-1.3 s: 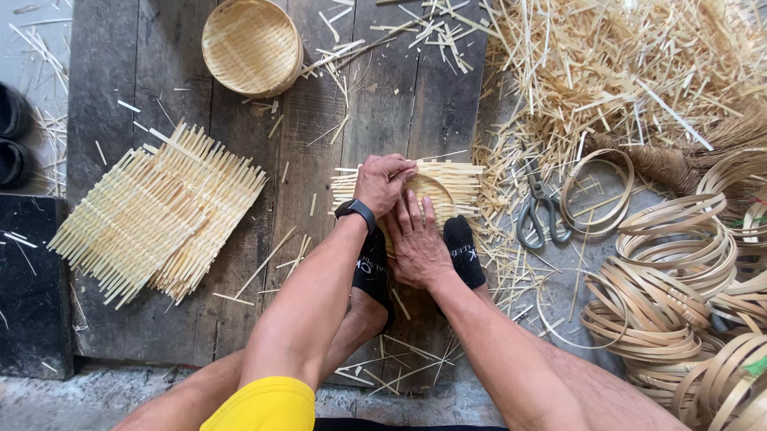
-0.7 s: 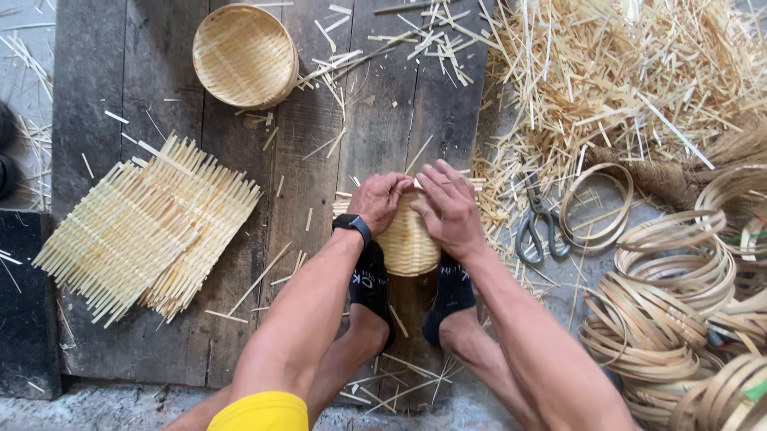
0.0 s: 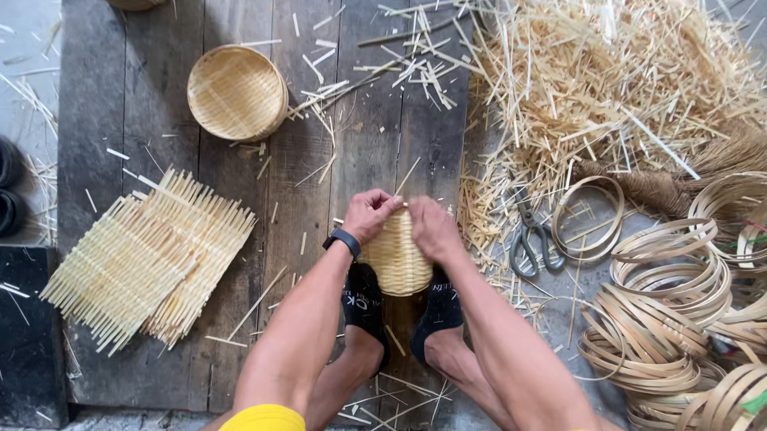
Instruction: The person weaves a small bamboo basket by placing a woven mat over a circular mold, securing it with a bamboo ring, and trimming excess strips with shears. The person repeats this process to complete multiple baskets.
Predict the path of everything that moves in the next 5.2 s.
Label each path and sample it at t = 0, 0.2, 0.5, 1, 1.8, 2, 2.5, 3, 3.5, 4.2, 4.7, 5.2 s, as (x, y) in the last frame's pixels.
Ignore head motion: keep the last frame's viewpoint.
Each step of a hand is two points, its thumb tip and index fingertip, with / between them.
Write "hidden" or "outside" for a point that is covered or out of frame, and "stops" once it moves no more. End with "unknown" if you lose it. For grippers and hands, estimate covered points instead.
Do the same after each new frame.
small woven bamboo basket with ring rim: (397, 249) (398, 251) (399, 254) (394, 282) (395, 246) (401, 255) (399, 254) (411, 257) (411, 259) (402, 256) (405, 261) (401, 263)
large metal shears: (529, 227) (529, 227) (529, 227) (529, 227) (519, 276) (510, 278) (471, 288) (469, 258) (473, 249) (470, 249) (466, 250) (461, 249)
small wooden block: hidden hidden hidden (399, 261) (401, 252) (406, 256) (404, 257) (419, 262) (420, 265) (408, 258) (413, 264) (411, 266)
left hand: (399, 201)/(394, 208) (400, 202)/(391, 212) (401, 201)/(391, 208) (398, 312)/(404, 298) (423, 269)/(415, 234) (428, 273)/(429, 237) (421, 273)/(393, 235) (432, 281)/(408, 238) (426, 287)/(420, 240) (424, 275)/(392, 228) (416, 284)/(408, 233) (413, 289)/(412, 239)
right hand: (412, 202)/(415, 213) (411, 197)/(409, 212) (406, 209)/(413, 214) (563, 285)/(567, 287) (501, 302)/(517, 296) (496, 294)/(500, 295) (457, 300)/(465, 322) (482, 271)/(498, 266) (495, 253)/(502, 253) (485, 267)/(507, 252) (477, 260)/(492, 253) (474, 264)/(490, 253)

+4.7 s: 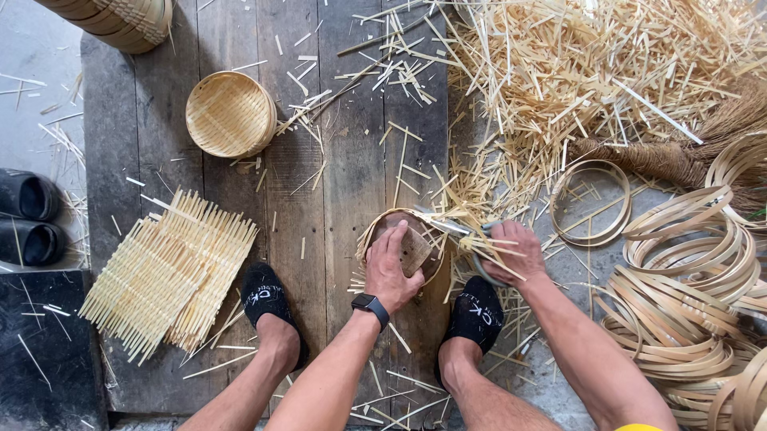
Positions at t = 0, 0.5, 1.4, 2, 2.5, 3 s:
large metal shears: (470, 235) (464, 234) (465, 237) (457, 234) stops
small wooden block: (411, 250) (409, 252) (404, 262) (409, 268) (399, 258) (402, 261)
left hand: (417, 271)/(402, 220) (414, 275)/(407, 225) (421, 277)/(390, 232) (405, 295)/(416, 246) (411, 273)/(378, 225) (407, 281)/(390, 231)

